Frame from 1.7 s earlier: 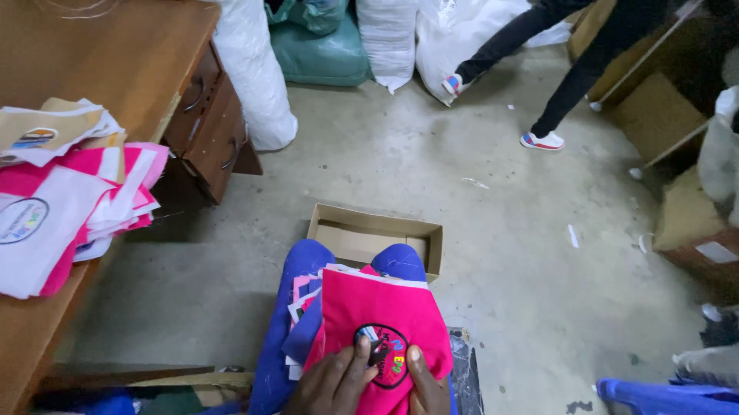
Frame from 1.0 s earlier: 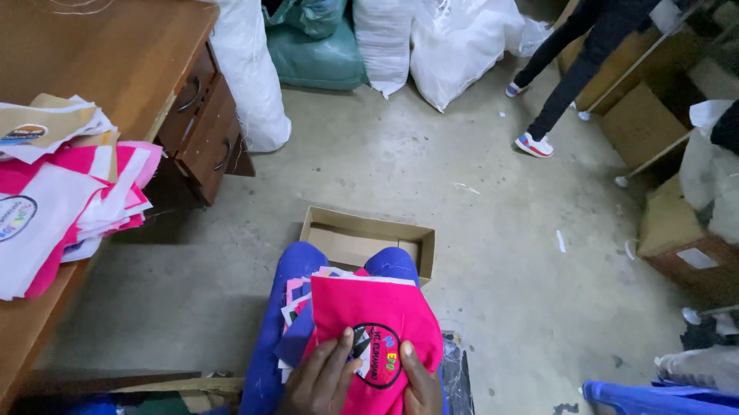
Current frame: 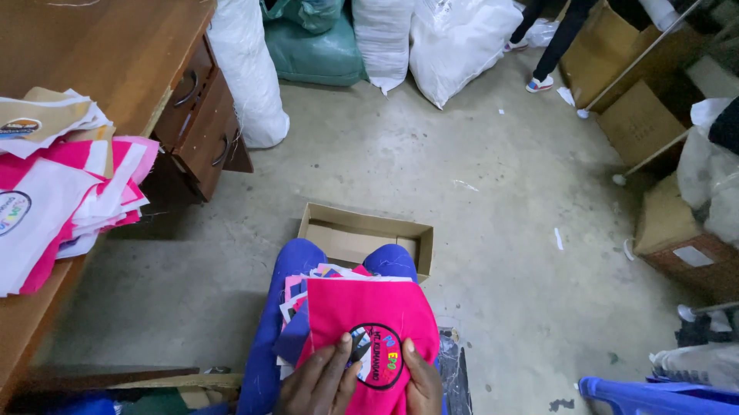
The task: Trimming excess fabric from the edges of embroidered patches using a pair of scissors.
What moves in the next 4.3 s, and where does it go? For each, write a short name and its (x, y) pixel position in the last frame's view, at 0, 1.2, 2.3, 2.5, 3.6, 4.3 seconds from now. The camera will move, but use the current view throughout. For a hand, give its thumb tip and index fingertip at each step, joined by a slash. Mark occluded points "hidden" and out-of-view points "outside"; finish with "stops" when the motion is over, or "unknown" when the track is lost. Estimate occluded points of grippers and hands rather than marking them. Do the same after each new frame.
left hand: (355, 363)/(346, 339) (354, 360)/(343, 337) (340, 351)/(348, 320) (342, 358)/(351, 326) (347, 352)/(358, 329) (343, 346)/(352, 324)
right hand: (411, 348)/(391, 339) (409, 348)/(388, 334) (414, 352)/(403, 335) (410, 338)/(390, 332) (400, 340)/(382, 333) (394, 343)/(388, 323)

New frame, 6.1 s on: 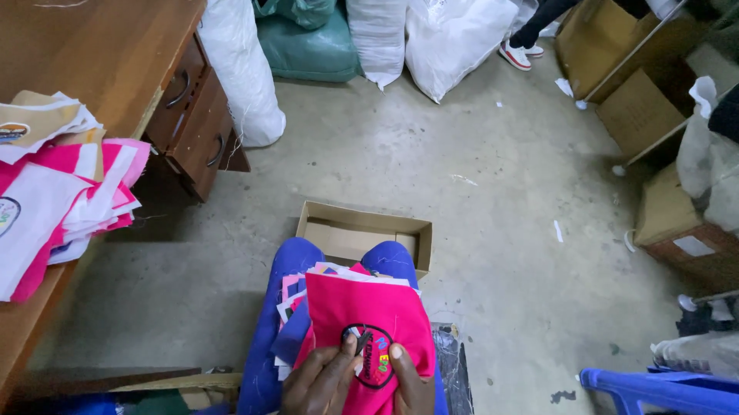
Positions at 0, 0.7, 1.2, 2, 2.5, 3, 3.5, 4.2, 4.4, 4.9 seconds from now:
pink fabric piece with round embroidered patch: hidden (367, 342) (365, 343) (364, 346) (362, 348) (363, 348) (364, 347) (362, 343) (362, 342) (352, 345)
small black thread snips: (359, 347) (351, 353) (348, 355) (349, 356) (349, 352) (347, 357) (345, 351) (359, 372) (358, 370) (348, 362)
left hand: (356, 359)/(352, 339) (341, 366)/(346, 338) (337, 370)/(343, 342) (342, 368)/(346, 342) (340, 365)/(340, 347) (337, 369)/(339, 345) (337, 365)/(338, 346) (355, 381)/(354, 356) (352, 379)/(352, 353) (350, 366)/(366, 336)

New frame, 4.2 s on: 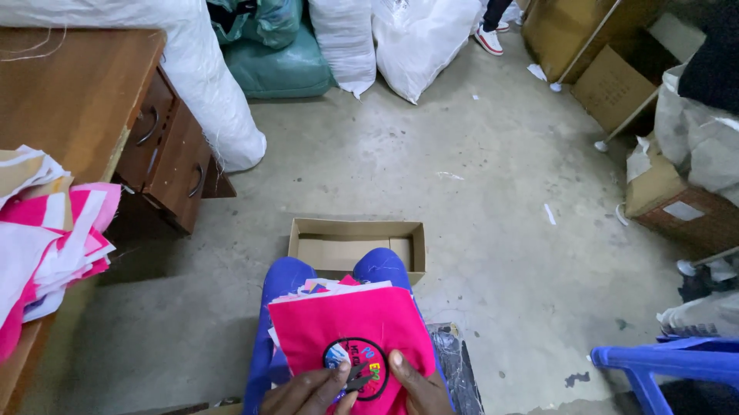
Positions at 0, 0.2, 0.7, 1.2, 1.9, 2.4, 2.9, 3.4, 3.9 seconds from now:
small black thread snips: (353, 382) (353, 380) (341, 372) (328, 365) (347, 354) (350, 358) (351, 354) (343, 353) (347, 349)
left hand: (352, 391)/(345, 366) (348, 389)/(344, 363) (344, 376)/(357, 344) (342, 361)/(343, 338) (341, 372)/(345, 340) (342, 373)/(349, 343) (335, 368)/(351, 340) stops
right hand: (397, 353)/(389, 317) (394, 353)/(388, 315) (399, 319)/(376, 332) (381, 322)/(360, 317) (378, 328)/(364, 327) (375, 333)/(363, 336) (373, 335)/(361, 337) (372, 335)/(362, 331) (381, 325)/(368, 320)

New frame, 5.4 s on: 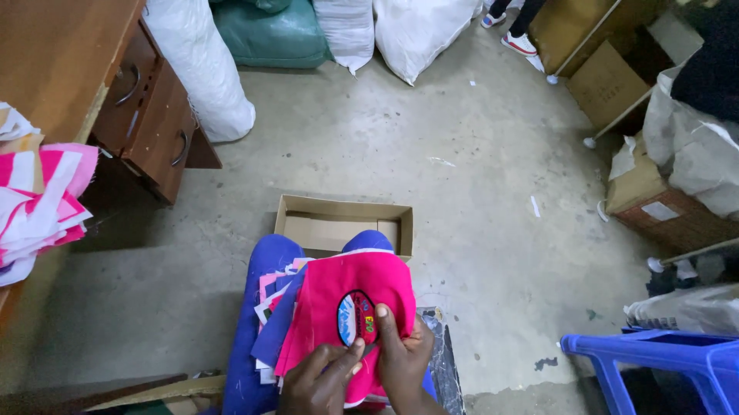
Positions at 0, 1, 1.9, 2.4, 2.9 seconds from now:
small black thread snips: (363, 352) (338, 343) (350, 351) (346, 361) hidden
left hand: (352, 367)/(359, 344) (340, 358)/(337, 307) (340, 368)/(345, 343) (344, 367)/(350, 345) (311, 348)/(311, 313)
right hand: (383, 311)/(378, 330) (406, 289)/(381, 276) (392, 299)/(377, 320) (395, 302)/(378, 318) (390, 299)/(365, 292)

